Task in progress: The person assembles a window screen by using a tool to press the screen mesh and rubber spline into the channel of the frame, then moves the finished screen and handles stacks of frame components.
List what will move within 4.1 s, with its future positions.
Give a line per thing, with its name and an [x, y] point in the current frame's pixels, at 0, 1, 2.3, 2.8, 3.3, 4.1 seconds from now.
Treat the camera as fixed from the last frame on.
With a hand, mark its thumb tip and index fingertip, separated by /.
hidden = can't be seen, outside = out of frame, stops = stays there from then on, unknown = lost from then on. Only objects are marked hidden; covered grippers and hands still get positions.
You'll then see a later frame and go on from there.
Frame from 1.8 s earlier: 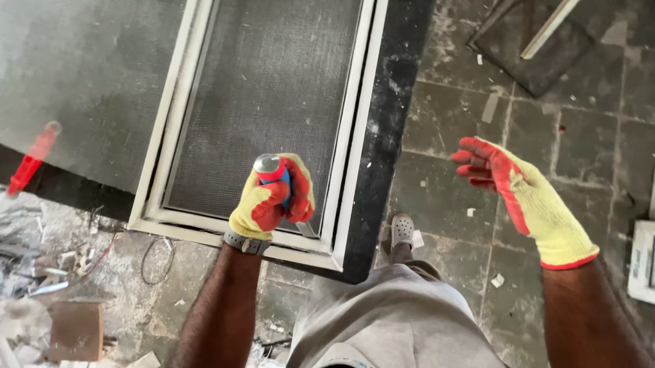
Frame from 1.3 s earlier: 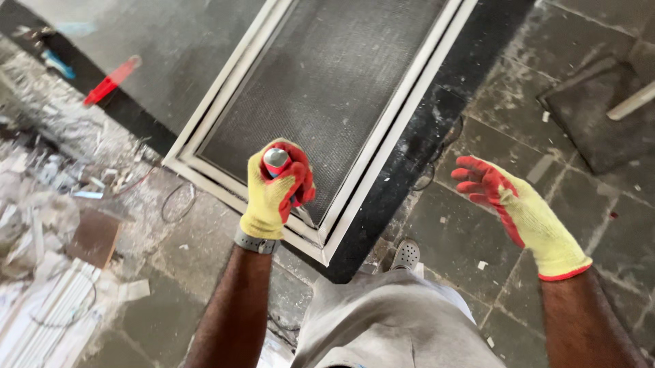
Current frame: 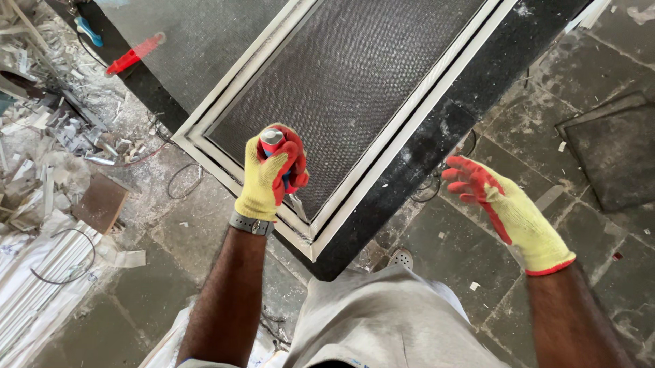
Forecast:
chisel with blue and red handle: [283, 172] [283, 177] [572, 60] outside outside outside
white-framed mesh window screen: [353, 72] [353, 72] [353, 72] [353, 72] [354, 53] [402, 30]
left hand: [296, 143]/[297, 144] [294, 150]/[295, 150] [577, 51]/[583, 43] outside outside outside
right hand: [490, 182]/[453, 161] [484, 182]/[448, 160] [611, 105]/[595, 51] outside outside outside

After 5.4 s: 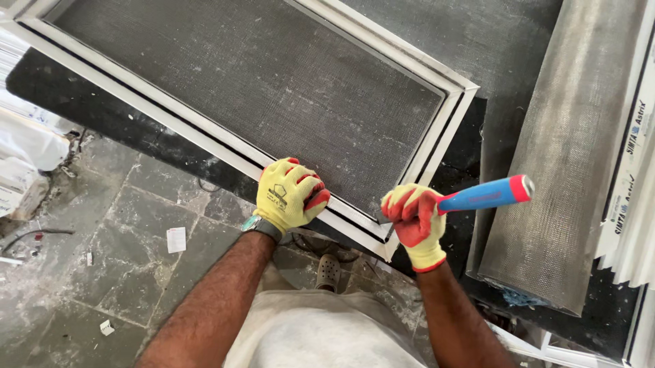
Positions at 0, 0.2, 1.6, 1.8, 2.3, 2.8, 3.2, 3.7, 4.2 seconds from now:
chisel with blue and red handle: [450, 202] [427, 184] [430, 169] [433, 169] [430, 168] [400, 189] [402, 188] [390, 170] [387, 161]
white-framed mesh window screen: [251, 100] [249, 99] [234, 84] stops
left hand: [327, 194]/[316, 188] [325, 193]/[316, 188] [454, 189]/[471, 143] [456, 191]/[475, 146] [459, 187]/[461, 154] [441, 187]/[427, 177] [440, 194]/[423, 184] [420, 184]/[415, 162] [411, 131]/[424, 127]
right hand: [430, 201]/[412, 216] [404, 191]/[388, 193] [386, 199]/[386, 189] [384, 200]/[387, 186] [380, 200]/[381, 193] [368, 211]/[372, 209] [463, 142]/[449, 106] [383, 161]/[368, 101] [383, 229]/[392, 195]

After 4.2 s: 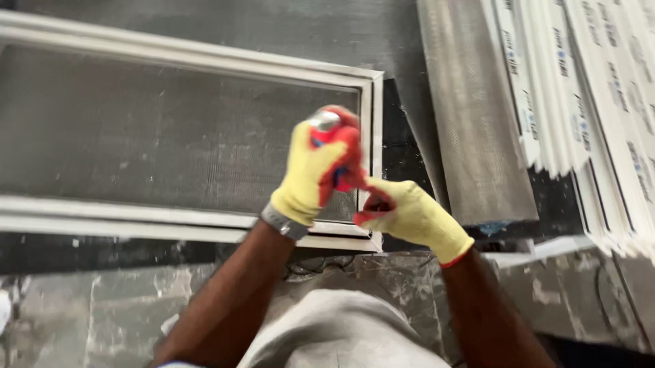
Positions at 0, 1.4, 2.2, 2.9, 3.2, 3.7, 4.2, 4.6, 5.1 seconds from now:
chisel with blue and red handle: [341, 169] [425, 190] [425, 192] [428, 198] [428, 198] [426, 213] [408, 235] [387, 229] [383, 194]
left hand: [349, 136]/[357, 127] [436, 197]/[436, 185] [432, 197]/[435, 188] [435, 203]/[439, 192] [436, 204]/[439, 192] [424, 222]/[426, 212] [411, 243]/[415, 229] [394, 251]/[396, 231] [411, 220]/[409, 208]
right hand: [362, 224]/[355, 190] [379, 209]/[386, 198] [379, 214]/[384, 203] [377, 215]/[385, 202] [378, 217]/[385, 202] [378, 213]/[385, 204] [407, 213]/[390, 203] [382, 205]/[376, 188] [358, 122]/[391, 64]

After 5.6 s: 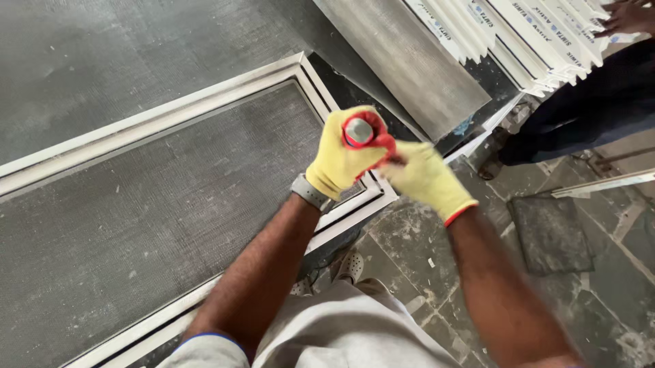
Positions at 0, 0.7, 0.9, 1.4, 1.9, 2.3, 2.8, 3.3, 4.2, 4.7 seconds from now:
chisel with blue and red handle: [360, 145] [382, 147] [382, 148] [384, 151] [387, 156] [398, 156] [395, 155] [383, 176] [347, 1] [340, 12]
left hand: [388, 143]/[377, 145] [408, 159]/[400, 148] [407, 159]/[399, 146] [411, 161]/[401, 151] [411, 166]/[402, 154] [426, 165]/[418, 150] [423, 162]/[416, 152] [413, 179]/[402, 164] [285, 215]/[262, 207] [284, 202]/[262, 194]
right hand: [380, 166]/[374, 152] [372, 185]/[367, 181] [372, 185]/[365, 181] [372, 186]/[369, 178] [369, 186]/[363, 164] [377, 187]/[373, 170] [374, 189]/[371, 176] [371, 188]/[370, 169] outside [319, 14]/[315, 18]

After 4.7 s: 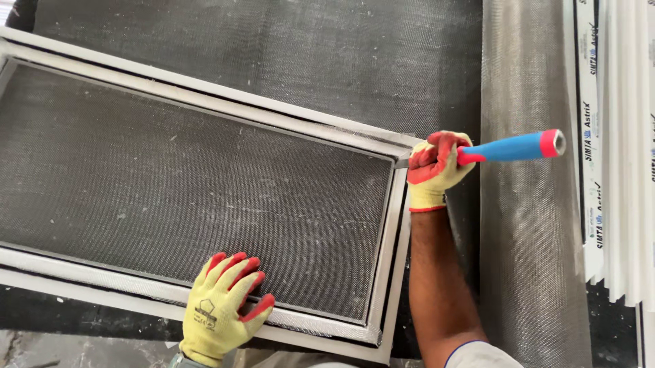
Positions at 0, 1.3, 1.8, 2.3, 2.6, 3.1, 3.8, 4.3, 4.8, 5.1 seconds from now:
chisel with blue and red handle: [477, 153] [474, 161] [470, 161] [470, 157] [472, 161] [502, 160] [438, 180] [440, 165] [441, 168] [445, 171]
left hand: [271, 298]/[259, 274] [269, 290]/[258, 268] [271, 293]/[259, 268] [272, 293]/[260, 270] [272, 295]/[260, 273] [253, 293]/[246, 268] [345, 124]/[332, 108] stops
right hand: [453, 141]/[447, 139] [451, 141]/[449, 144] [448, 137]/[441, 143] [446, 134]/[441, 141] [451, 138]/[449, 143] [483, 133]/[466, 130] [405, 151]/[408, 148] [410, 143]/[409, 143] [412, 143]/[412, 143] [415, 146]/[416, 147]

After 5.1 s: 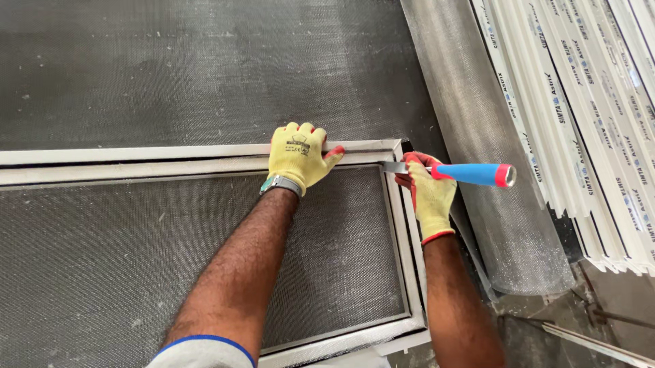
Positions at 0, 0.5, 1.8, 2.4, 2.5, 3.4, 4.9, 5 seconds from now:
chisel with blue and red handle: [444, 172] [445, 173] [441, 160] [451, 149] [448, 147] [448, 177] [436, 138] [444, 142]
left hand: [344, 152]/[319, 142] [345, 151]/[320, 142] [344, 152]/[319, 143] [344, 152]/[319, 143] [344, 152]/[320, 144] [345, 153]/[322, 141] [466, 166]/[489, 112] [477, 169]/[476, 148]
right hand: [411, 157]/[409, 156] [410, 158]/[409, 156] [406, 151]/[404, 150] [417, 144]/[413, 146] [413, 146]/[412, 148] [399, 160]/[407, 159] [387, 162]/[389, 154] [392, 160]/[394, 139]

